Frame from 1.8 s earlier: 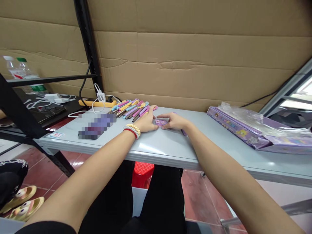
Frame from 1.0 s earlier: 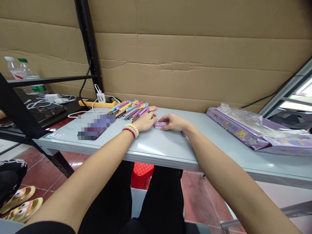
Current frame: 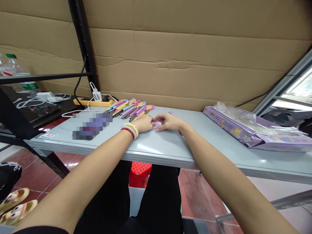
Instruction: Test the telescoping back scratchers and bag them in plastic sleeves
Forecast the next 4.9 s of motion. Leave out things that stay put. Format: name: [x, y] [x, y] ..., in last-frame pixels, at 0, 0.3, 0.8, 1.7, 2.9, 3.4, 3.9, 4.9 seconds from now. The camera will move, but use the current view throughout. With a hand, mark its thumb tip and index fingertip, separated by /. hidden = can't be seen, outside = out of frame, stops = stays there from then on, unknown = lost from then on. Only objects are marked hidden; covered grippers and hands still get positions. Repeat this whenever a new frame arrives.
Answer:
stack of small purple label cards: [157, 125] [157, 124] [158, 124] [157, 120] [157, 120] [159, 117] stops
left hand: [156, 124]/[153, 124] [155, 124]/[153, 124] [155, 124]/[154, 124] [155, 121]/[154, 120] [154, 122]/[153, 120] [157, 118]/[157, 113] [158, 118]/[163, 112] [160, 120]/[163, 116]
right hand: [156, 130]/[153, 123] [156, 128]/[156, 127] [156, 129]/[157, 126] [159, 125]/[160, 121] [157, 125]/[158, 124] [157, 120]/[161, 121] [160, 117]/[162, 116] [155, 117]/[155, 113]

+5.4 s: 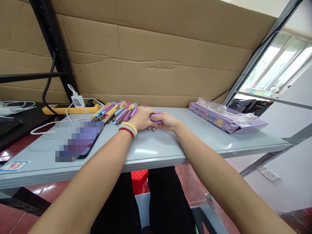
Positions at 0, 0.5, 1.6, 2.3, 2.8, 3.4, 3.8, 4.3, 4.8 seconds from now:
left hand: [157, 125]/[157, 120] [156, 122]/[157, 113] [151, 104]/[148, 112] [155, 106]/[152, 113] [154, 105]/[149, 115] [156, 109]/[155, 114] [155, 114]/[155, 111] [158, 128]/[159, 100] [156, 123]/[159, 113]
right hand: [149, 120]/[149, 119] [151, 114]/[149, 118] [152, 109]/[155, 121] [150, 112]/[153, 124] [151, 111]/[153, 122] [149, 115]/[154, 125] [149, 117]/[154, 125] [150, 114]/[157, 124] [150, 117]/[154, 118]

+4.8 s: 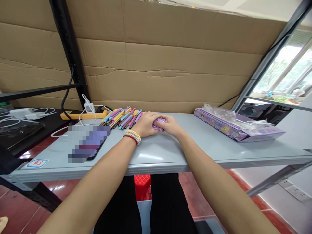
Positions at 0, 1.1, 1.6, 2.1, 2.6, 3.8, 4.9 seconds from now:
stack of small purple label cards: [159, 124] [162, 124] [161, 123] [156, 122] [156, 123] [154, 127] [155, 129]
left hand: [158, 128]/[162, 119] [160, 126]/[165, 119] [159, 126]/[165, 118] [154, 125]/[158, 120] [154, 127]/[154, 124] [152, 132]/[152, 127] [153, 135]/[153, 124]
right hand: [153, 123]/[157, 124] [156, 126]/[156, 122] [156, 123]/[158, 122] [157, 121]/[159, 120] [157, 122]/[158, 120] [155, 132]/[153, 126] [170, 131]/[165, 133]

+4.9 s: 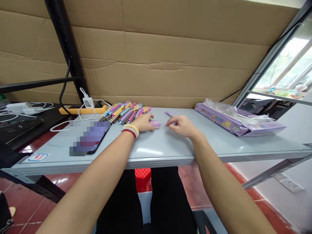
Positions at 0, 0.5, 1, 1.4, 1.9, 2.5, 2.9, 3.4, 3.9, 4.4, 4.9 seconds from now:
stack of small purple label cards: [155, 124] [155, 125] [158, 123] [153, 118] [153, 123] [151, 122] [157, 119] stops
left hand: [153, 130]/[153, 119] [154, 130]/[154, 118] [159, 129]/[156, 118] [156, 124]/[152, 117] [152, 128]/[153, 118] [151, 128]/[152, 117] [150, 125]/[149, 115] [152, 125]/[152, 115] [152, 124]/[154, 115] [153, 124]/[154, 118] [151, 122]/[155, 117]
right hand: [170, 126]/[165, 128] [172, 140]/[168, 142] unknown

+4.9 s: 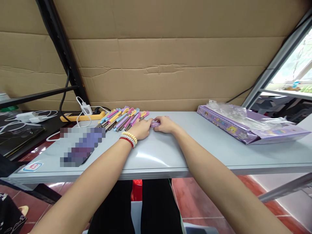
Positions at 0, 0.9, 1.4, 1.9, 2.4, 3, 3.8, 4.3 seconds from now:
stack of small purple label cards: [156, 124] [156, 123] [158, 115] stops
purple utility knife: [168, 129] [168, 129] [168, 129] [168, 129] [170, 123] [206, 125] stops
left hand: [148, 128]/[153, 121] [134, 115]/[137, 112] [134, 117]/[138, 116] [133, 117]/[138, 116] [132, 115]/[135, 113] [127, 115]/[129, 112] [121, 119]/[121, 119] [120, 120]/[118, 119]
right hand: [154, 129]/[154, 122] [156, 129]/[155, 119] [160, 121]/[157, 113] unknown

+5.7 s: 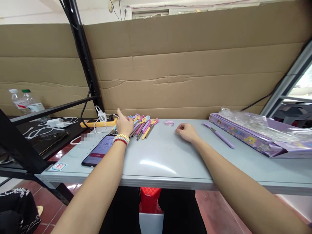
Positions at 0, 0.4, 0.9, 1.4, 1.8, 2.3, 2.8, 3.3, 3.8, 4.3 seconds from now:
left hand: [129, 118]/[118, 109] [136, 122]/[128, 120] [142, 127]/[132, 124] [147, 124]/[137, 122] [150, 130]/[137, 124] [150, 128]/[137, 122] [145, 133]/[140, 133] [142, 138]/[141, 140] [141, 138]/[141, 139] [143, 135]/[147, 124]

